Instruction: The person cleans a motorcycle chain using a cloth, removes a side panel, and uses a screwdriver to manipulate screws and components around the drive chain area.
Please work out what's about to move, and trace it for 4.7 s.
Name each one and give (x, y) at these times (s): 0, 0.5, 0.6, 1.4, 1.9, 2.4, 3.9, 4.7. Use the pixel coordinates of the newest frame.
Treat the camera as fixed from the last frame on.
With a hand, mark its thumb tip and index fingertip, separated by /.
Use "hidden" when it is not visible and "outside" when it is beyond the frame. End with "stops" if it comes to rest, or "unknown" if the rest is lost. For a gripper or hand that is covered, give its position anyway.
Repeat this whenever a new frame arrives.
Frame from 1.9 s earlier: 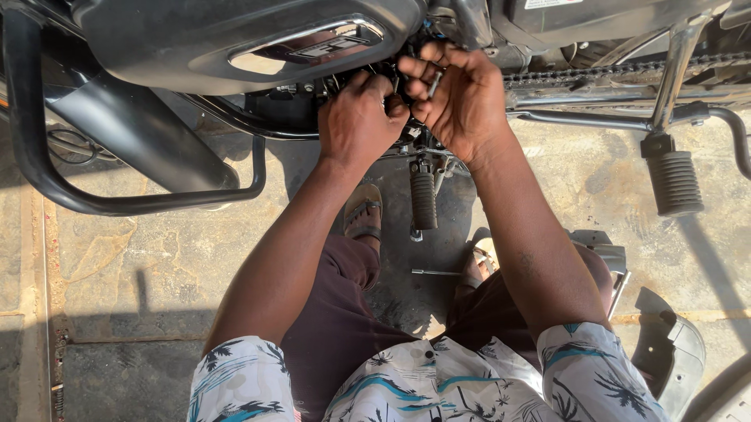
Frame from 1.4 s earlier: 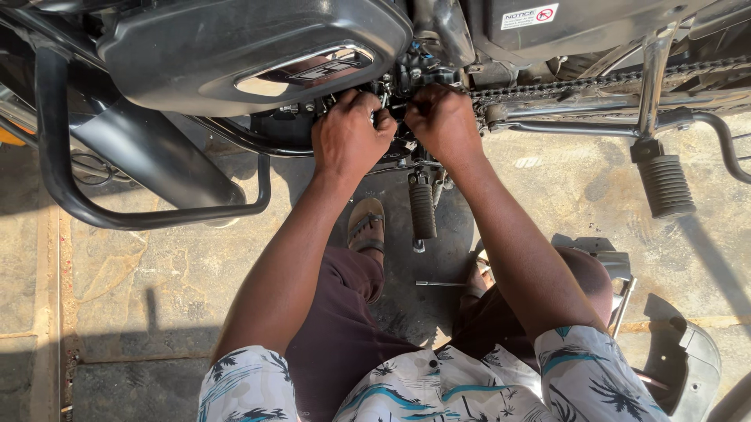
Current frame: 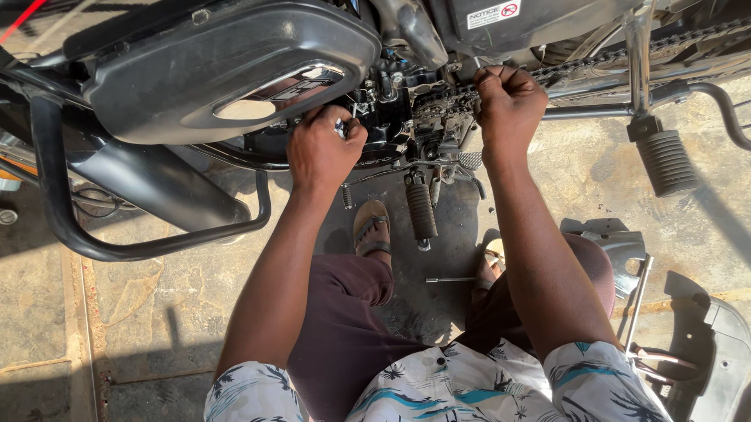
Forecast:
white and blue cloth rag: (340, 127) (341, 128) (341, 128) (341, 132) (344, 134) (344, 131) (348, 137) (350, 140)
right hand: (481, 75)/(477, 78) (479, 66)/(475, 82) (483, 64)/(478, 81) (490, 74)/(472, 80) (486, 92)/(486, 78) (729, 27)/(720, 21) outside outside

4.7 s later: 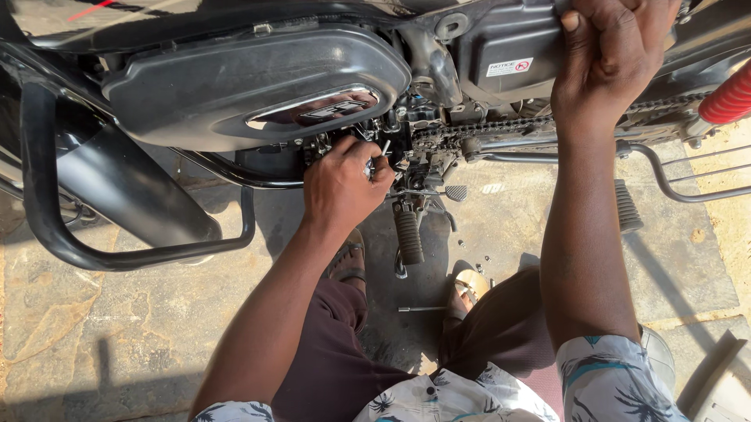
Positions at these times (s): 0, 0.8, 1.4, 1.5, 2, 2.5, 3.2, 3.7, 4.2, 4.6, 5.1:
silver screw: (385, 148) (386, 150) (394, 155) (393, 154) (391, 157) (398, 155) (441, 60) (442, 47) (443, 47) (451, 44) (449, 49)
left hand: (383, 163)/(375, 160) (384, 165)/(376, 162) (390, 171)/(382, 170) (389, 170)/(382, 167) (388, 172)/(381, 169) (395, 169)/(387, 163) (435, 85)/(425, 82) (441, 65)/(427, 71) (442, 60)/(425, 62) (451, 61)/(437, 54) (450, 51)/(431, 51)
right hand: (565, 6)/(574, 6) (565, 11)/(582, 26) outside/(591, 11) (563, 2)/outside outside (568, 23)/(603, 2) (506, 130)/(510, 129) (511, 128)/(515, 131) (511, 132)/(511, 132) stops

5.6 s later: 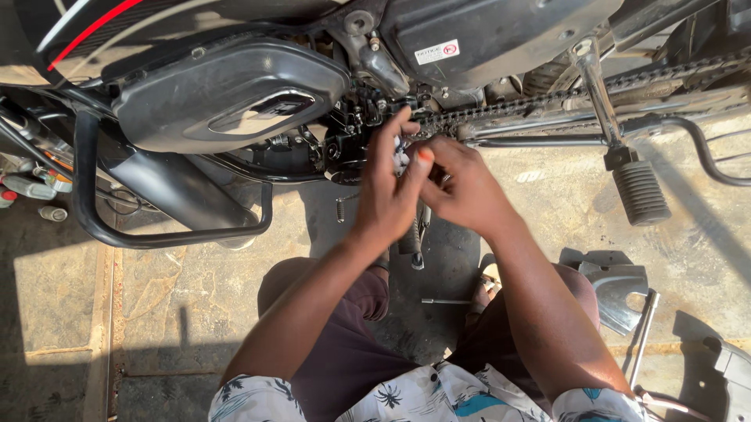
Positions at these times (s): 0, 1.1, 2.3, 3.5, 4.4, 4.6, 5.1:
white and blue cloth rag: (400, 156) (375, 200) (396, 200) (397, 162) (401, 153) (404, 152) (396, 187)
yellow screwdriver shaft: hidden hidden (584, 360) (407, 139) (411, 139) (410, 141) (408, 133)
green screwdriver handle: hidden hidden (579, 399) (453, 239) (446, 249) (437, 246) (445, 239)
silver screw: (374, 43) (374, 43) (374, 43) (374, 43) (361, 64) (356, 64) (350, 64)
left hand: (425, 152)/(406, 111) (375, 199)/(381, 193) (396, 197)/(404, 195) (388, 111)/(415, 88) (384, 102)/(412, 77) (387, 104)/(418, 77) (391, 138)/(427, 119)
right hand: (424, 171)/(418, 153) (440, 141)/(441, 135) (569, 396)/(592, 400) (446, 274)/(466, 234) (434, 288)/(459, 267) (423, 285)/(448, 266) (435, 285)/(446, 269)

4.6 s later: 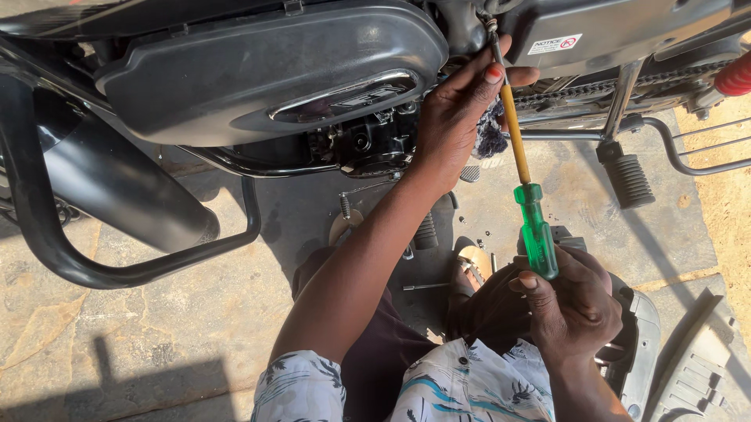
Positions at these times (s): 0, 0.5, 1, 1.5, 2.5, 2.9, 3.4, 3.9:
white and blue cloth rag: (490, 131) (496, 170) (492, 177) (491, 187) (489, 181) stops
yellow screwdriver shaft: (512, 120) (525, 110) (513, 111) (507, 111) (514, 106) (510, 105) (515, 101) (513, 99)
green screwdriver handle: (536, 231) (559, 223) (538, 223) (521, 225) (537, 218) (531, 222) (540, 220) (536, 215)
left hand: (491, 76)/(512, 49) (505, 115)/(542, 96) (502, 130)/(530, 123) (518, 128)/(540, 119) (512, 132)/(540, 119) (512, 128)/(537, 116) (512, 129)/(531, 119) (516, 135)/(533, 125)
right hand: (526, 272)/(551, 250) (570, 271)/(547, 253) (531, 265)/(539, 246) (510, 268)/(535, 240) (531, 259)/(542, 245) (516, 268)/(563, 242) (521, 264)/(563, 246) (517, 262)/(552, 247)

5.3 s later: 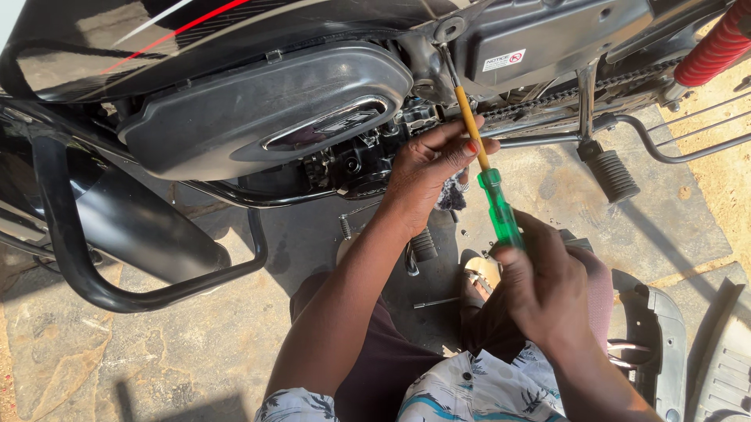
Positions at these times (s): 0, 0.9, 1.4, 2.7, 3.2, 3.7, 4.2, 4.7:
white and blue cloth rag: (452, 193) (454, 195) (464, 150) (425, 169) (488, 199) (467, 165) (439, 161) (502, 189)
yellow screwdriver shaft: (467, 115) (471, 112) (445, 180) (454, 215) (488, 240) (526, 225) (466, 253) (508, 237)
green screwdriver handle: (500, 211) (503, 202) (483, 239) (545, 264) (510, 252) (542, 254) (495, 281) (526, 256)
left hand: (474, 143)/(486, 119) (476, 145)/(481, 118) (446, 143)/(451, 116) (417, 152)/(430, 147) (477, 180)/(486, 167) (452, 161)/(466, 135) (429, 147)/(434, 129) (499, 192)/(505, 158)
right hand: (501, 245)/(517, 213) (507, 220)/(521, 180) (488, 266)/(496, 229) (547, 289)/(547, 264) (493, 272)/(494, 267) (518, 274)/(524, 257) (489, 292)/(490, 275) (507, 272)/(515, 250)

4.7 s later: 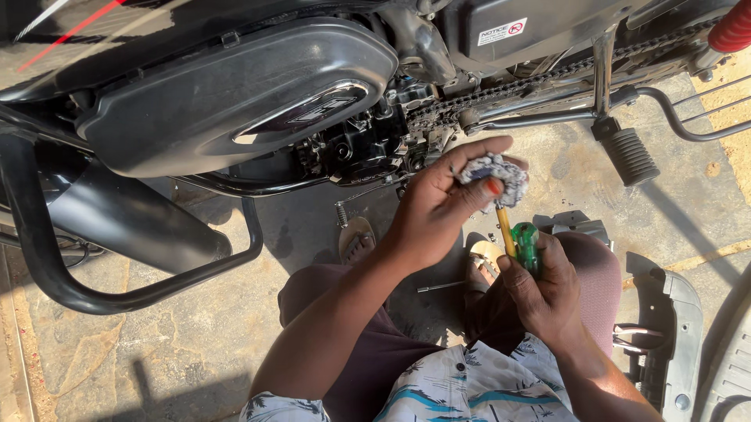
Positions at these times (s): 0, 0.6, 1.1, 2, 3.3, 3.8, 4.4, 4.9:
white and blue cloth rag: (495, 178) (432, 157) (502, 190) (479, 170) (481, 190) (427, 172) (452, 190) (452, 189)
yellow screwdriver shaft: (505, 229) (499, 242) (505, 233) (492, 234) (530, 199) (430, 148) (460, 169) (460, 170)
green screwdriver handle: (526, 247) (527, 269) (524, 253) (508, 242) (550, 232) (552, 235) (534, 247) (532, 246)
left hand: (491, 182)/(499, 144) (431, 149)/(440, 125) (510, 199)/(520, 185) (488, 182)/(504, 204) (492, 202)/(502, 183) (419, 139)/(443, 139) (446, 155)/(468, 157) (451, 160)/(468, 163)
right hand: (505, 264)/(514, 241) (504, 284)/(512, 263) (504, 264)/(518, 243) (497, 266)/(488, 254) (521, 244)/(532, 234) (529, 239)/(555, 201) (520, 251)/(530, 218) (515, 247)/(524, 218)

